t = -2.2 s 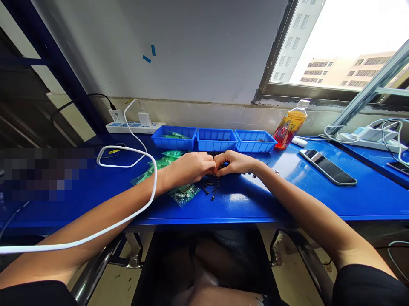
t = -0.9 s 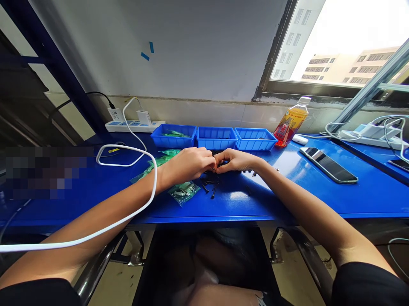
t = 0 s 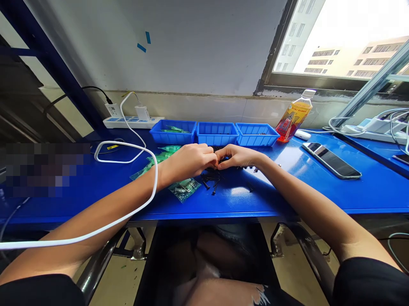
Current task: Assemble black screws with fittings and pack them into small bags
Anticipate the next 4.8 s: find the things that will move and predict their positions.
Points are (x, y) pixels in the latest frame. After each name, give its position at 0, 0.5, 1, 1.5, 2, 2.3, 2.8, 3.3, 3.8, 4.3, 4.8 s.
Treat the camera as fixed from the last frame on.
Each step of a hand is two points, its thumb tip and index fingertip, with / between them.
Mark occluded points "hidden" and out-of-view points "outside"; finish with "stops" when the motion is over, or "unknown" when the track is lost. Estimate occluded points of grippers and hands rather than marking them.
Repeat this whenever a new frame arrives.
left hand: (212, 163)/(212, 165) (209, 165)/(210, 166) (210, 156)/(210, 159) (212, 160)/(213, 163) (214, 160)/(213, 165) (214, 162)/(213, 166) (211, 163)/(213, 169) stops

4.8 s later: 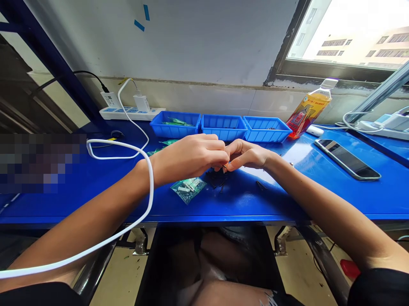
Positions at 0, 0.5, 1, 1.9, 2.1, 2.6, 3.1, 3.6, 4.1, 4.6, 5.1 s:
black screw: hidden (216, 145) (218, 142) (217, 142) (215, 144) (216, 144) (217, 144) (220, 139) (222, 139) (222, 154) (224, 158)
left hand: (220, 161)/(222, 170) (212, 147)/(212, 148) (218, 144)/(212, 146) (216, 145)/(214, 149) (214, 147)/(211, 150) (215, 148)/(211, 153) (215, 148)/(213, 152) (217, 148)/(215, 152) (232, 162)/(221, 166) (236, 199)/(241, 204) (237, 203)/(244, 206)
right hand: (229, 171)/(228, 170) (218, 148)/(219, 146) (222, 142)/(223, 147) (220, 143)/(224, 151) (217, 145)/(223, 154) (217, 145)/(223, 155) (218, 144)/(221, 153) (225, 138)/(227, 146) (227, 136)/(228, 141) (230, 152)/(230, 158) (233, 155)/(232, 160)

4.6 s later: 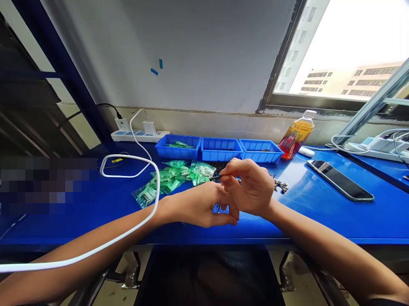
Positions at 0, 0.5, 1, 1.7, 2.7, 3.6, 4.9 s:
black screw: (215, 178) (217, 182) (217, 177) (218, 163) (217, 165) (214, 165) (212, 165)
left hand: (231, 220)/(237, 225) (233, 224)/(240, 227) (235, 231)/(230, 239) (221, 166)/(218, 161) (213, 168)/(215, 171) (212, 168)/(212, 171) (215, 170)/(214, 166)
right hand: (223, 176)/(222, 182) (224, 179)/(223, 184) (223, 174)/(222, 179) (223, 158)/(223, 161) (224, 165)/(221, 166) (217, 165)/(218, 167) (217, 164)/(216, 168)

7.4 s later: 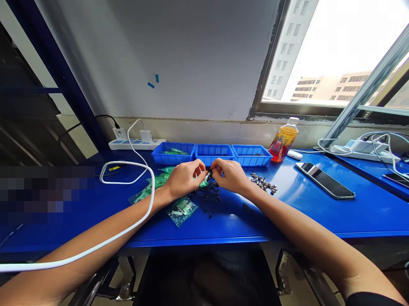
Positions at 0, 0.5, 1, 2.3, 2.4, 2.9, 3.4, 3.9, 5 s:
black screw: (208, 169) (209, 168) (208, 168) (209, 166) (208, 170) (234, 149) hidden hidden hidden
left hand: (207, 173)/(203, 174) (206, 171)/(204, 172) (206, 171)/(204, 172) (207, 169)/(206, 179) (206, 169)/(207, 177) (212, 184)/(225, 181) (212, 183)/(219, 183) (214, 183)/(211, 184) (212, 177)/(208, 180)
right hand: (214, 171)/(210, 171) (214, 171)/(210, 169) (212, 171)/(210, 171) (211, 169)/(208, 165) (211, 169)/(208, 169) (236, 150)/(233, 151) (236, 154)/(231, 153) stops

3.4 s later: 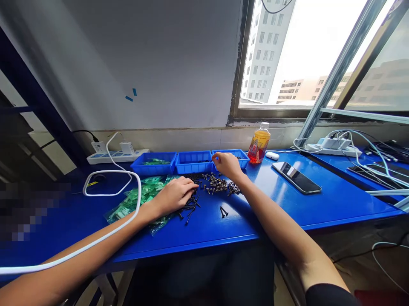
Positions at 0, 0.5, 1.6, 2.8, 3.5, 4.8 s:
black screw: hidden hidden (188, 186) (180, 175) (180, 176) (180, 186)
left hand: (190, 190)/(198, 189) (191, 190)/(190, 191) (188, 184)/(185, 187) (178, 175)/(179, 174) (177, 177)/(180, 175) (177, 187)/(178, 189)
right hand: (214, 159)/(210, 159) (213, 156)/(211, 156) (211, 159)/(210, 158) (181, 176)/(183, 185) (179, 177)/(186, 186) (172, 190)/(187, 198)

